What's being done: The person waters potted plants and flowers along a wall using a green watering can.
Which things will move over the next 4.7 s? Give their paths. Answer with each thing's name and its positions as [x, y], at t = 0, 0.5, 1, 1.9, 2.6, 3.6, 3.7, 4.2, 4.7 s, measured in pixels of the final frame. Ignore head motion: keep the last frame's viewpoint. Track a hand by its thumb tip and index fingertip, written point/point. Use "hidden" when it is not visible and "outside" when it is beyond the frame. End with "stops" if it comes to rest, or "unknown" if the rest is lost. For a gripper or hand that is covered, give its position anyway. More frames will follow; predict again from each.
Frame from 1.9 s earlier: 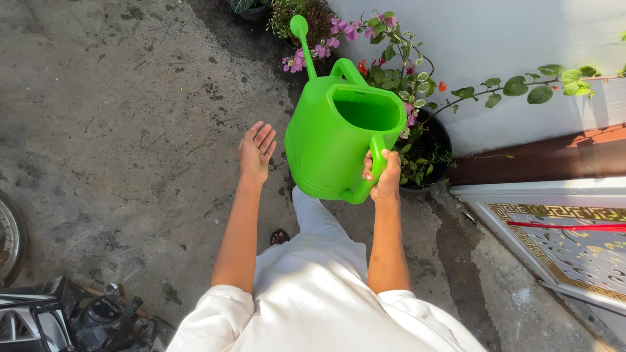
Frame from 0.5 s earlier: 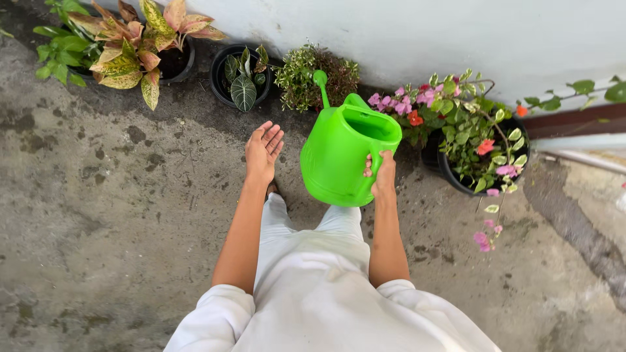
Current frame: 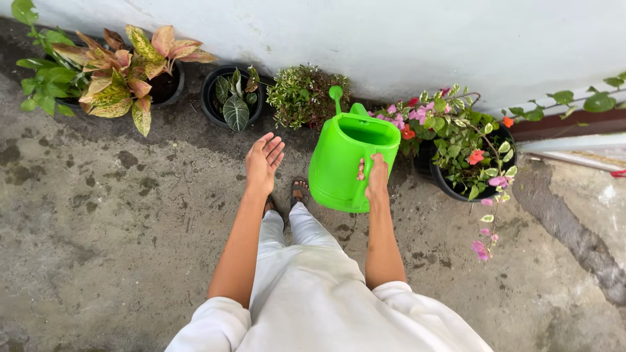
green watering can: [352, 159] [317, 146] [290, 175] [276, 186] [341, 174] [216, 154] [201, 158] [194, 162] [167, 124]
left hand: [261, 141]/[271, 135] [237, 140]/[247, 134] [199, 149]/[212, 145] [211, 150]/[224, 146] [245, 140]/[257, 135] [122, 149]/[138, 143] [109, 149]/[126, 143] [117, 138]/[132, 134] [70, 107]/[88, 100]
right hand: [374, 154]/[364, 160] [337, 139]/[328, 147] [323, 183]/[310, 184] [305, 185]/[293, 191] [362, 168]/[350, 172] [242, 150]/[233, 157] [229, 157]/[220, 164] [215, 156]/[207, 163] [183, 115]/[178, 126]

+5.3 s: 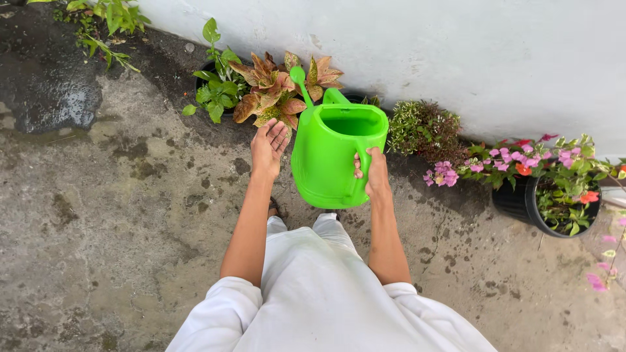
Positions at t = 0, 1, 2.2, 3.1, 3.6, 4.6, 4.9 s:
green watering can: [337, 154] [323, 157] [225, 103] [196, 102] [169, 138] [252, 145] [266, 129]
left hand: [266, 126]/[274, 120] [229, 148]/[237, 140] [130, 86]/[143, 82] [112, 60]/[129, 57] [113, 66]/[132, 66] [187, 77]/[203, 78] [197, 70]/[211, 69]
right hand: [370, 149]/[358, 157] [337, 145]/[329, 155] [243, 90]/[235, 100] [216, 88]/[209, 99] [195, 134]/[186, 142] [275, 149]/[263, 152] [288, 126]/[278, 132]

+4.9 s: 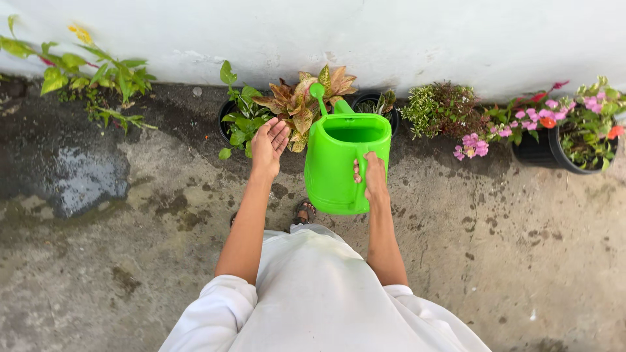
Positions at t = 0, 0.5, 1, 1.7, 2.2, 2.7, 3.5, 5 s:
green watering can: [346, 161] [357, 150] [372, 178] [313, 223] [309, 229] [362, 220] [412, 180] [480, 160]
left hand: [266, 125]/[276, 120] [271, 139]/[279, 133] [292, 138]/[300, 133] [240, 177]/[251, 170] [233, 182]/[244, 175] [296, 167]/[304, 162] [366, 142]/[371, 142] [442, 129]/[446, 127]
right hand: [367, 153]/[358, 161] [388, 144]/[377, 151] [395, 172]/[384, 179] [341, 220]/[331, 226] [341, 223]/[329, 230] [393, 218]/[381, 223] [432, 178]/[420, 181] [501, 155]/[493, 163]

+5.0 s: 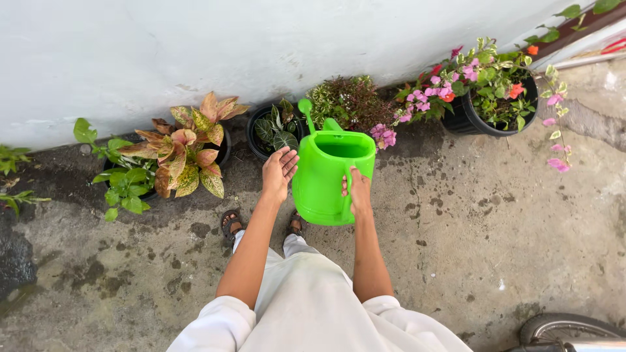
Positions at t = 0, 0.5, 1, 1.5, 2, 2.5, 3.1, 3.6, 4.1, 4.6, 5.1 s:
green watering can: [332, 176] [369, 195] [398, 177] [408, 150] [382, 144] [397, 147] [376, 192] [416, 203] [486, 247] [530, 202] [528, 153]
left hand: [279, 153]/[288, 148] [303, 151]/[312, 149] [324, 136]/[333, 133] [333, 135]/[338, 130] [332, 133]/[337, 129] [310, 136]/[317, 131] [320, 148]/[329, 144] [355, 157]/[363, 155] [443, 188]/[450, 187] [473, 164]/[478, 163] [487, 120]/[489, 119]
right hand: [352, 166]/[346, 176] [390, 192]/[381, 197] [423, 173]/[412, 180] [422, 137]/[417, 151] [403, 128]/[399, 141] [416, 136]/[407, 146] [401, 184]/[393, 192] [448, 209]/[433, 216] [516, 252]/[503, 258] [555, 203]/[541, 207] [546, 152]/[535, 156]

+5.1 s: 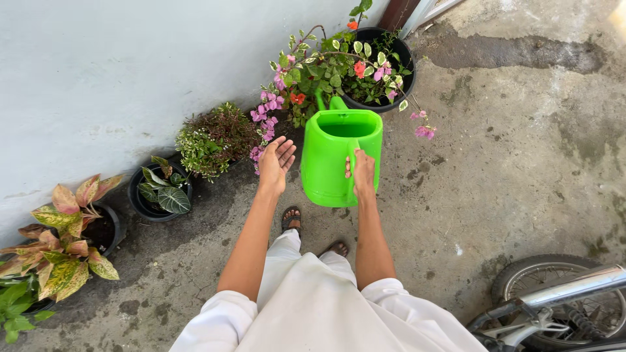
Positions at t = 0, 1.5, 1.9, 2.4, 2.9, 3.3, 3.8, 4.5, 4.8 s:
green watering can: [340, 156] [490, 94] [499, 59] [504, 42] [511, 58] [497, 78] [500, 84] [524, 58] [511, 46]
left hand: [275, 143]/[284, 138] [442, 47]/[440, 44] [430, 53]/[427, 48] [454, 69]/[445, 65] [457, 70]/[450, 64] [446, 89]/[438, 81] [441, 98]/[435, 89] [462, 69]/[456, 62] [450, 77]/[442, 69]
right hand: [357, 149]/[349, 157] [516, 81]/[507, 92] [513, 45]/[506, 53] [516, 24]/[513, 37] [520, 36]/[514, 50] [517, 52]/[514, 66] [523, 58]/[518, 72] [547, 36]/[541, 50] [530, 22]/[523, 35]

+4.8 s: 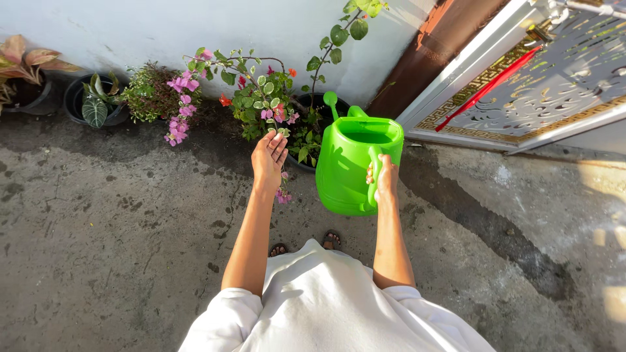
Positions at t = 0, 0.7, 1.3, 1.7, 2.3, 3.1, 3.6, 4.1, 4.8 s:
green watering can: [358, 163] [363, 174] [338, 184] [347, 184] [363, 183] [369, 186] stops
left hand: [266, 138]/[274, 132] [268, 146]/[275, 140] [261, 151]/[271, 145] [261, 145]/[271, 139] [279, 143]/[287, 137] [285, 148]/[293, 143] stops
right hand: [381, 154]/[373, 162] [380, 160]/[372, 167] [369, 177]/[360, 187] [375, 177]/[365, 187] [391, 173]/[381, 184] [398, 177]/[388, 187] stops

